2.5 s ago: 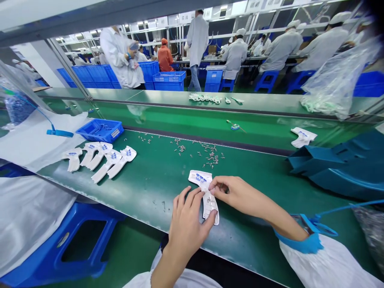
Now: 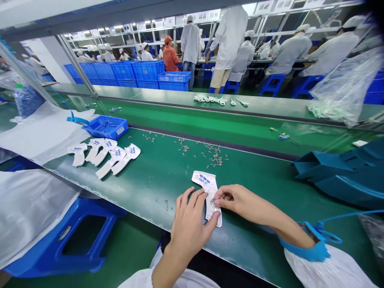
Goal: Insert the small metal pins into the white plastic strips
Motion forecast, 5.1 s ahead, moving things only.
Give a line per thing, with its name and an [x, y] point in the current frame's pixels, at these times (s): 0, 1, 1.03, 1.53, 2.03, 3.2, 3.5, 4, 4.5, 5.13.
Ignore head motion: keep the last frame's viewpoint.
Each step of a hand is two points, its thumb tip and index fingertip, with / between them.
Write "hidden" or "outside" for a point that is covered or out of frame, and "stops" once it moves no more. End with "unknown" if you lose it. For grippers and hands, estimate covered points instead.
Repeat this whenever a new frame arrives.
white plastic strip with blue print: [209, 191] [201, 191] [201, 190] [197, 171] [309, 142] stops
white plastic strip with blue print: [128, 157] [128, 157] [128, 157] [128, 157] [128, 157] [128, 157] [128, 157] [128, 157] [128, 157] [216, 194]
white plastic strip with blue print: [113, 161] [113, 161] [113, 161] [113, 161] [113, 161] [113, 161] [113, 161] [113, 161] [199, 207] [183, 187]
white plastic strip with blue print: [95, 148] [95, 148] [95, 148] [95, 148] [95, 148] [90, 149] [128, 155] [150, 163] stops
white plastic strip with blue print: [79, 153] [79, 153] [79, 153] [79, 153] [79, 153] [72, 154] [110, 155] [135, 162] stops
left hand: [214, 213]/[210, 196] [211, 210]/[206, 194] [211, 210]/[206, 194] [205, 207]/[198, 186] [151, 182]/[151, 174] [98, 155]/[91, 150] [127, 168]/[125, 157] [164, 189]/[171, 177] [209, 222]/[217, 207] [221, 222]/[223, 209]
right hand: [214, 201]/[215, 206] [210, 195]/[211, 190] [209, 196]/[210, 192] [206, 177]/[207, 178] [227, 156]/[223, 155] unknown

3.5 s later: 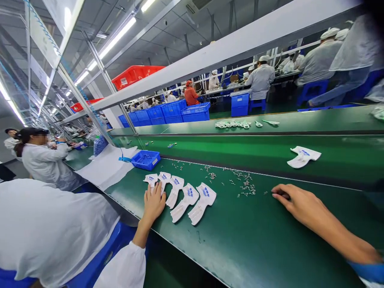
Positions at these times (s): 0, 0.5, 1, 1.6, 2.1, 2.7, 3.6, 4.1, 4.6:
white plastic strip with blue print: [203, 202] [203, 202] [203, 202] [259, 230] [259, 231] [255, 228] [251, 227] [248, 226] [244, 225]
white plastic strip with blue print: [185, 202] [185, 202] [238, 244] [216, 217] stops
white plastic strip with blue print: [163, 181] [183, 189] stops
white plastic strip with blue print: [151, 181] [170, 188] stops
small metal pin: hidden hidden hidden [259, 214] [260, 237] [261, 240] hidden hidden hidden
small metal pin: hidden hidden hidden hidden hidden hidden hidden [269, 218] [267, 242]
left hand: [163, 193]/[161, 183] [196, 216]/[203, 204] [250, 262]/[257, 244] [265, 264]/[266, 248] [265, 264]/[263, 247] [266, 264]/[265, 251] stops
right hand: [278, 195]/[275, 195] [278, 196]/[275, 196] [279, 197]/[276, 198] [260, 214]/[259, 217] [260, 236]/[264, 244] [270, 237]/[268, 246] [269, 195]/[264, 192] [269, 217]/[270, 222] [263, 236]/[272, 249]

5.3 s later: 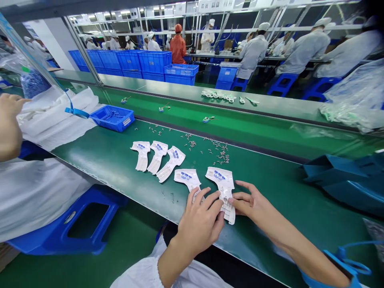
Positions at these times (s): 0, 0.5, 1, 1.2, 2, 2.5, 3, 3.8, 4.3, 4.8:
white plastic strip with blue print: [224, 189] [225, 185] [355, 147] stops
white plastic strip with blue print: [189, 180] [189, 180] [188, 180] [188, 180] [194, 189] stops
small metal pin: hidden hidden hidden hidden [215, 185] [201, 198] [203, 194] hidden hidden hidden
small metal pin: hidden hidden hidden hidden hidden hidden hidden [207, 185] [201, 195] [200, 200]
left hand: [223, 213]/[226, 203] [224, 214]/[228, 202] [219, 210]/[224, 198] [218, 211]/[223, 203] [201, 202]/[201, 182] [210, 213]/[203, 181] [210, 212]/[204, 181] [210, 213]/[203, 180] [198, 202]/[200, 193] [198, 204]/[201, 202]

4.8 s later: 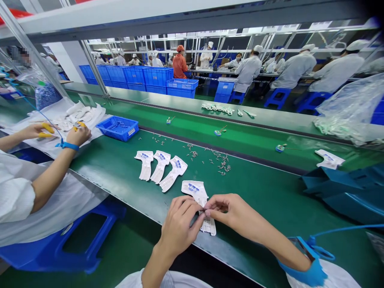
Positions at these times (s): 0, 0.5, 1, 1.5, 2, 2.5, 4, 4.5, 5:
white plastic strip with blue print: [200, 200] [200, 200] [201, 203] [200, 201] [200, 200] [200, 199] [196, 198] [197, 198] [205, 193]
left hand: [202, 214]/[204, 213] [202, 215]/[205, 214] [211, 223]/[207, 202] [214, 228]/[208, 199] [214, 227]/[208, 200] [214, 225]/[208, 201] [215, 227]/[208, 201] [214, 227]/[208, 200] [212, 226]/[207, 193]
right hand: [206, 213]/[205, 215] [206, 214]/[204, 218] [210, 208]/[210, 214] [209, 204]/[209, 211] [209, 206]/[210, 209] [212, 211]/[209, 215] [207, 203]/[212, 212] [207, 205]/[210, 204] [205, 201]/[205, 207]

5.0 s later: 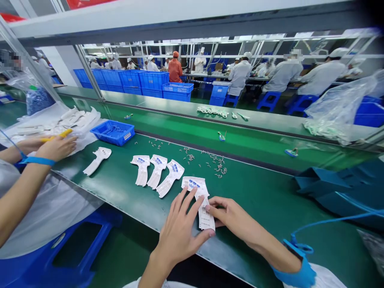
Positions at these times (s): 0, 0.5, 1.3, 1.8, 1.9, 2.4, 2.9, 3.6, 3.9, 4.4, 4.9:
white plastic strip with blue print: [202, 199] [263, 140] [334, 153] stops
white plastic strip with blue print: [172, 177] [172, 177] [175, 174] [200, 194] [202, 195] [207, 195] [218, 206] [221, 209] [226, 209] [226, 208] [230, 206]
small metal pin: hidden hidden hidden [226, 191] [219, 198] [216, 196] [221, 209] [219, 213] hidden hidden hidden
small metal pin: hidden hidden hidden hidden hidden hidden hidden hidden hidden [231, 189] [223, 215]
left hand: [211, 231]/[204, 197] [204, 219]/[198, 191] [173, 197]/[171, 183] [213, 212]/[217, 202] [217, 207]/[218, 201] [215, 200]/[215, 200] [230, 239]/[218, 200] [236, 247]/[223, 200] [232, 244]/[223, 199] [232, 243]/[223, 199] [219, 221]/[221, 212]
right hand: [203, 206]/[203, 211] [245, 149]/[243, 150] [236, 176]/[232, 177] [229, 186]/[219, 176] [221, 193]/[212, 185] [219, 196]/[215, 197] [222, 212]/[222, 216] [220, 217]/[222, 213] [229, 197]/[226, 195] [234, 191]/[230, 193] [225, 219]/[222, 211]

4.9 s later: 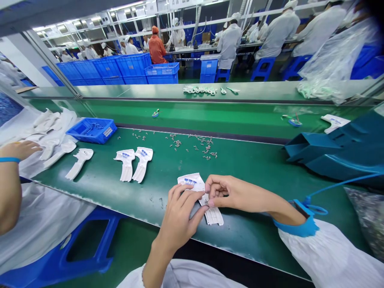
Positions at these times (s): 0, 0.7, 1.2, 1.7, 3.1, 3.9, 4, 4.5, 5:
white plastic strip with blue print: [200, 194] [199, 196] [201, 194] [201, 193] [285, 115] stops
white plastic strip with blue print: [143, 162] [143, 162] [143, 162] [143, 162] [178, 170] [188, 168] [188, 169] [192, 173] [200, 181]
small metal pin: hidden hidden hidden hidden hidden [211, 171] [209, 171] [208, 177] [204, 185]
left hand: [204, 206]/[206, 197] [215, 216]/[204, 188] [214, 214]/[204, 187] [209, 210]/[202, 184] [187, 201]/[192, 181] [209, 176]/[210, 173] [209, 176]/[210, 175] [206, 190]/[201, 170] [217, 204]/[204, 172]
right hand: [207, 203]/[207, 195] [210, 200]/[213, 205] [210, 200]/[214, 195] [202, 199]/[206, 202] [234, 160]/[225, 159] [214, 170]/[210, 161] [212, 172]/[208, 164] [208, 179]/[204, 172] [206, 188]/[202, 182]

